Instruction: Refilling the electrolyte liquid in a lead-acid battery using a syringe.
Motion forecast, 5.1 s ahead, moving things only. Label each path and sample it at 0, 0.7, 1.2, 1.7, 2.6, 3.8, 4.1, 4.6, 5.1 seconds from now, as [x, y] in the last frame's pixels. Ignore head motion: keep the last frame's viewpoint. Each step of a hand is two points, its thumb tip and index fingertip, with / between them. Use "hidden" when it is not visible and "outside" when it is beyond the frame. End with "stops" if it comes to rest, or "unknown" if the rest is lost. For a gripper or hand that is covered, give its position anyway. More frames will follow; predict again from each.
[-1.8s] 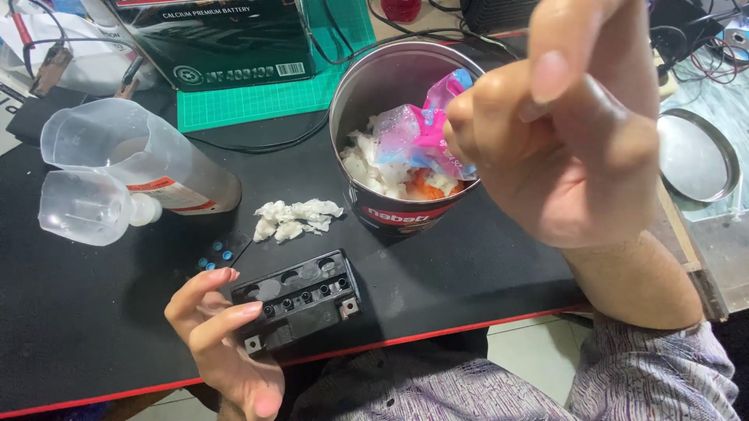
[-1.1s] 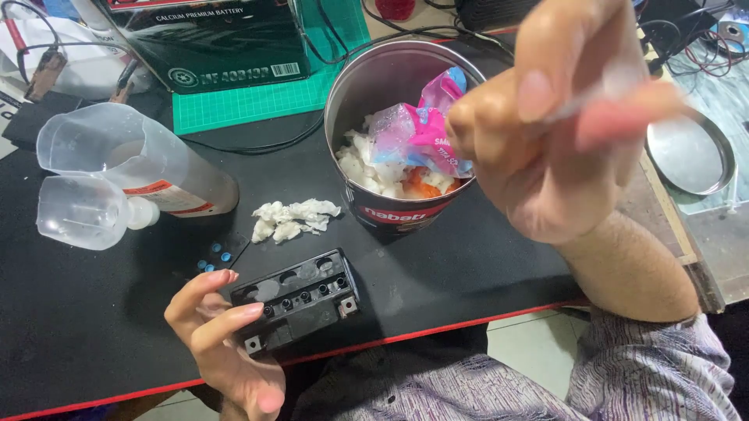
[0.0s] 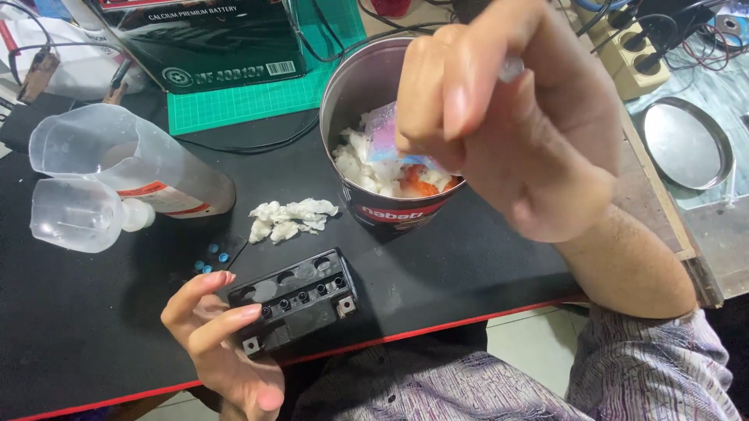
thin clear plastic syringe: [506, 75] [514, 79] [526, 128] [543, 79] [503, 75] [481, 358] [337, 302] [319, 288] [306, 290]
left hand: [265, 400]/[253, 311] [269, 399]/[256, 312] [270, 397]/[257, 312] [267, 396]/[257, 313] [212, 409]/[147, 382] [323, 363]/[205, 368] [307, 348]/[205, 302] [302, 366]/[212, 304] [261, 398]/[224, 336]
right hand: [509, 93]/[465, 114] [540, 87]/[461, 123] unknown

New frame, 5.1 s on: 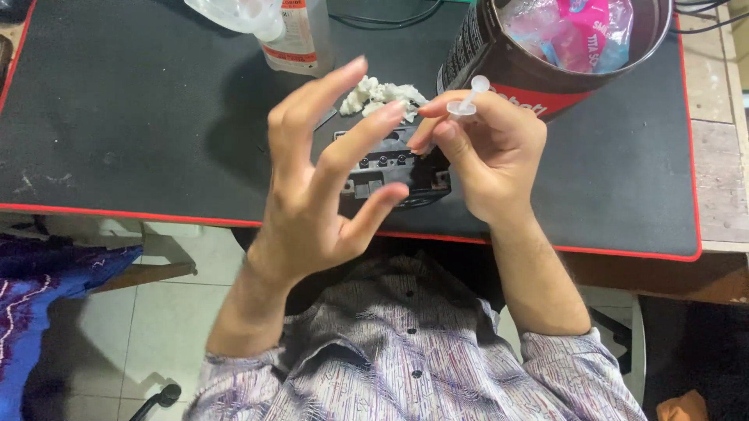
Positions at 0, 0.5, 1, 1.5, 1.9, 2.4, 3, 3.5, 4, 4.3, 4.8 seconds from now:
thin clear plastic syringe: [454, 115] [444, 128] [444, 137] [449, 133] [452, 118] [460, 128] [442, 135] [448, 120] [445, 133] [443, 139] [442, 142]
left hand: [403, 188]/[391, 113] [427, 115]/[464, 97] [424, 137]/[458, 123] [460, 142]/[463, 127] [466, 116]/[466, 111] [464, 101]/[466, 113] [443, 87]/[464, 112] [451, 93]/[461, 107] [452, 91]/[448, 119] [456, 105]/[438, 121] [463, 104]/[444, 121]
right hand: [441, 123]/[425, 113] [428, 129]/[431, 138] [430, 136]/[428, 125] [440, 138]/[444, 128] [439, 136]/[447, 129] [463, 133]/[474, 120] [441, 132]/[449, 131] [518, 265]/[527, 239] [534, 268]/[508, 278] [563, 247]/[536, 235] [484, 119]/[454, 132]

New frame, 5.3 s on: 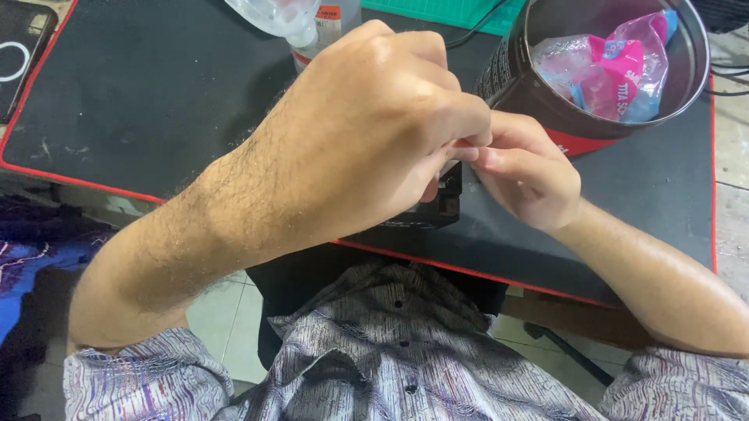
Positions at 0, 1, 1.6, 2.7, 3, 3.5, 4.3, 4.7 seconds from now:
thin clear plastic syringe: [449, 164] hidden hidden [464, 149] [462, 149] [470, 138] stops
left hand: [438, 123]/[437, 154] [421, 113]/[459, 99] [441, 117]/[475, 132] [474, 82]/[467, 102] [470, 95]/[469, 102] [491, 93]/[487, 106] [506, 95]/[491, 107] [494, 96]/[479, 110]
right hand: [480, 158]/[434, 166] [475, 152]/[468, 145] [469, 152]/[466, 143] [472, 146]/[451, 123] [472, 147]/[454, 131] [470, 146]/[450, 126] [469, 145]/[440, 111] [472, 146]/[446, 111]

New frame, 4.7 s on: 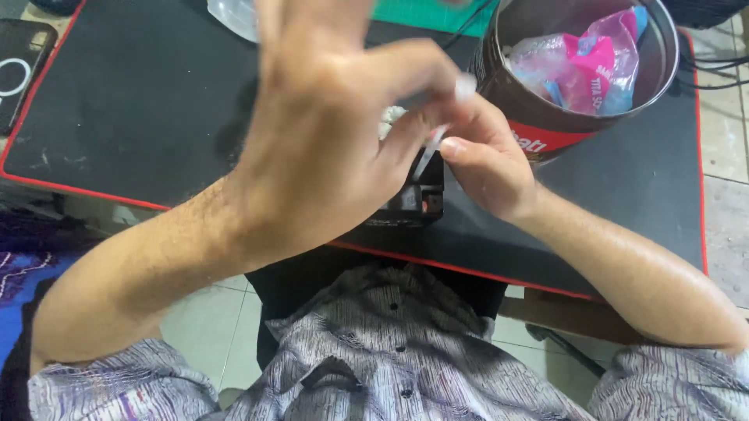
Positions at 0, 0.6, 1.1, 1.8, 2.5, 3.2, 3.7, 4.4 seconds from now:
thin clear plastic syringe: [437, 138] [437, 136] [446, 134] [437, 137] [441, 136] [441, 138] [438, 135] [509, 127]
left hand: [455, 97]/[439, 109] [463, 85]/[436, 116] [442, 106]/[437, 126] [427, 121]/[425, 137] [438, 116]/[430, 139] [435, 114]/[426, 144] [425, 104]/[428, 128] [243, 147]/[206, 112]
right hand: [444, 147]/[420, 115] [445, 149]/[425, 125] [440, 148]/[412, 126] [441, 150]/[414, 149] [447, 147]/[418, 142] [446, 147]/[435, 149] [442, 148]/[417, 142] [515, 132]/[482, 157]

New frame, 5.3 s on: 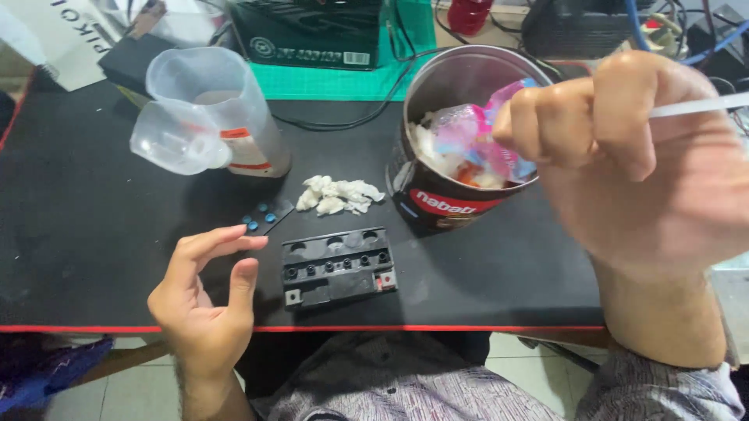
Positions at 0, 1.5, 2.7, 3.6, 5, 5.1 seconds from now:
thin clear plastic syringe: [620, 116] [572, 107] [590, 67] [579, 127] [569, 77] [569, 73]
left hand: [251, 253]/[241, 236] [266, 260]/[280, 237] [269, 263]/[284, 240] stops
right hand: [747, 173]/[635, 164] [605, 90]/[558, 111] [619, 72]/[541, 97] [584, 122]/[572, 115] [589, 113]/[575, 104] [604, 82]/[552, 80]

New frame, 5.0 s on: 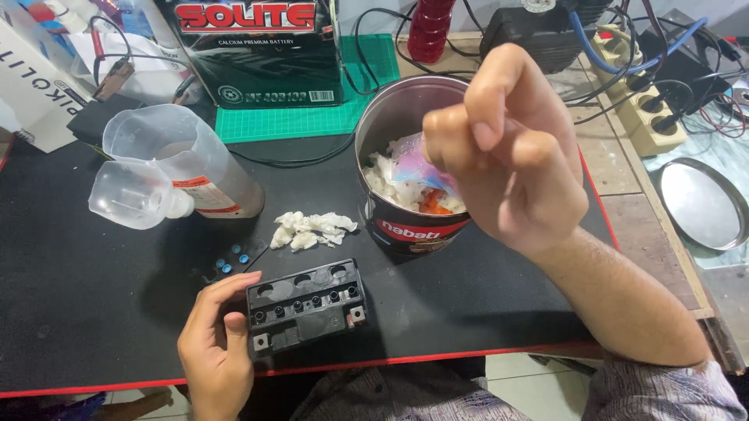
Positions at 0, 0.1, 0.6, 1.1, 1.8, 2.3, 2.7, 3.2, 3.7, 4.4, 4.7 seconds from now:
thin clear plastic syringe: [468, 115] [466, 111] [486, 126] [510, 120] [498, 138] [490, 150] [489, 116] [511, 136] [489, 120] [510, 122] hidden
right hand: [498, 145]/[487, 136] [493, 120]/[457, 118] [530, 110]/[471, 146] [526, 131]/[503, 146] [499, 112]/[462, 132] [521, 155]/[482, 187] [511, 123]/[466, 147] [512, 135]/[498, 135] [523, 118]/[454, 143] [537, 123]/[464, 167] [516, 126]/[489, 145]

